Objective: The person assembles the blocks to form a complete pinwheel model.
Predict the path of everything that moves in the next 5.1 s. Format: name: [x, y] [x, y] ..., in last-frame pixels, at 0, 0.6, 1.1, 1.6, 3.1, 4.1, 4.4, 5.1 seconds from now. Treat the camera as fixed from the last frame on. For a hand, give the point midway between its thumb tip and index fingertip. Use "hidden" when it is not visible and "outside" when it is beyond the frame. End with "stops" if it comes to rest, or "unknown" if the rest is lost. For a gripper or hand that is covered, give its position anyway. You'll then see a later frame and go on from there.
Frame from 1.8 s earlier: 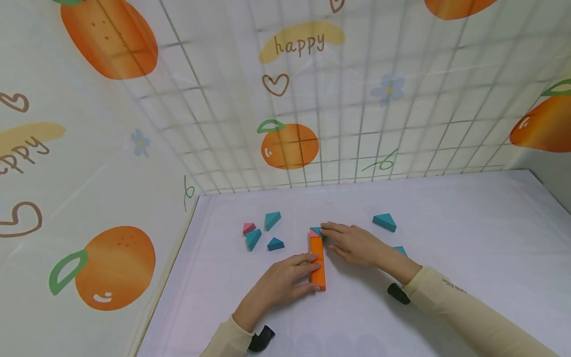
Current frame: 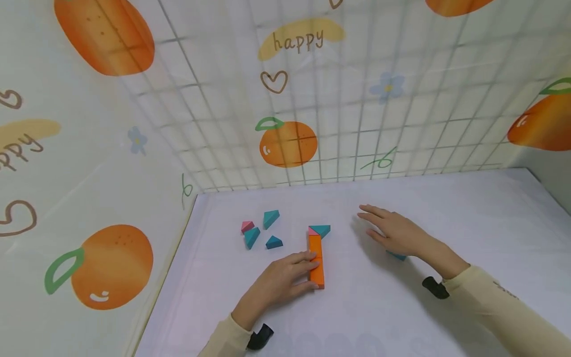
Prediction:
small teal triangular block: [398, 255] [398, 255] [393, 248] [379, 240] [356, 225] [339, 220] [336, 220] [326, 221]
right hand: [360, 224] [389, 236] [390, 249] [375, 244] [359, 233] [341, 226] [337, 224] [326, 224]

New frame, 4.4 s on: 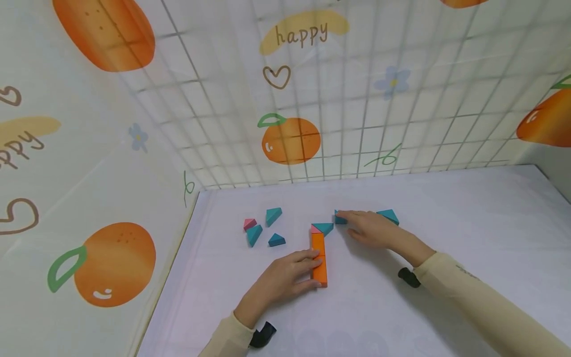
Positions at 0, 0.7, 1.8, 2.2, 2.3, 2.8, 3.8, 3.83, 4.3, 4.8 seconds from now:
small teal triangular block: [340, 218] [330, 219] [328, 219] [327, 218] [326, 217] [329, 217] [322, 217] stops
right hand: [340, 222] [329, 223] [329, 222] [328, 222] [328, 223] [331, 220] [325, 221] [324, 221] [322, 223] [319, 226]

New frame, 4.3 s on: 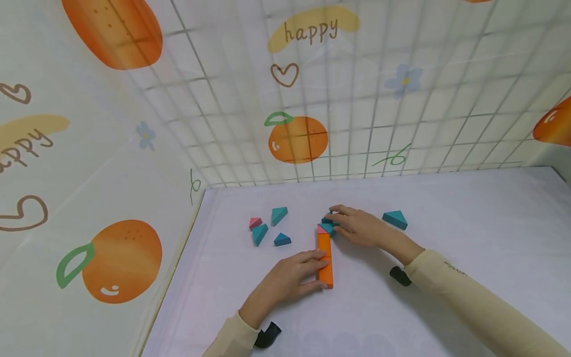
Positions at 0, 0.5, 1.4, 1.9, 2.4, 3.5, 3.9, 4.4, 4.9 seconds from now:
large teal triangular block: [395, 218] [395, 218] [395, 218] [395, 218] [395, 218] [394, 218] [394, 217] [381, 214] [370, 211]
right hand: [328, 224] [326, 227] [325, 229] [325, 229] [325, 230] [392, 217] [398, 221] [386, 217] [376, 214]

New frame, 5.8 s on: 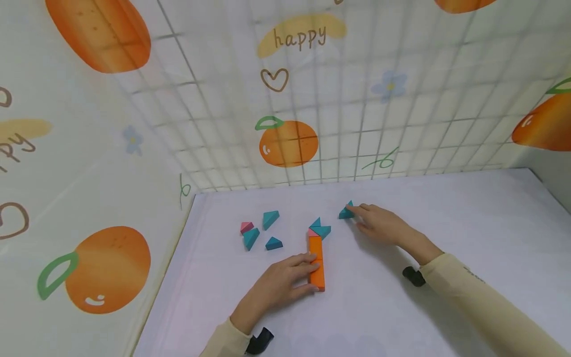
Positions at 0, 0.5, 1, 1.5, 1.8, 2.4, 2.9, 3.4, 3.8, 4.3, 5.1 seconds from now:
large teal triangular block: [347, 211] [335, 209] [331, 209] [328, 209] [328, 209] [326, 209] [319, 211] [317, 213] stops
right hand: [350, 216] [339, 215] [334, 210] [330, 209] [332, 211] [331, 213] [324, 215] [320, 216] [318, 219] stops

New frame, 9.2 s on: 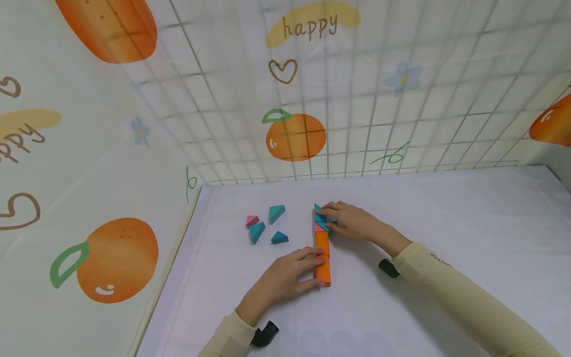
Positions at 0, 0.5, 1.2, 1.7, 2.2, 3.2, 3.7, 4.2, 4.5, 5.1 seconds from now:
small teal triangular block: [279, 237] [279, 237] [279, 237] [279, 237] [282, 238] [284, 236] [289, 231] [296, 225] [300, 221] [306, 218]
left hand: [323, 272] [322, 272] [323, 272] [316, 264] [284, 243] [283, 243] [288, 239] [295, 235] [300, 231] [305, 228]
right hand: [320, 219] [320, 219] [320, 220] [322, 221] [327, 266] [328, 289] stops

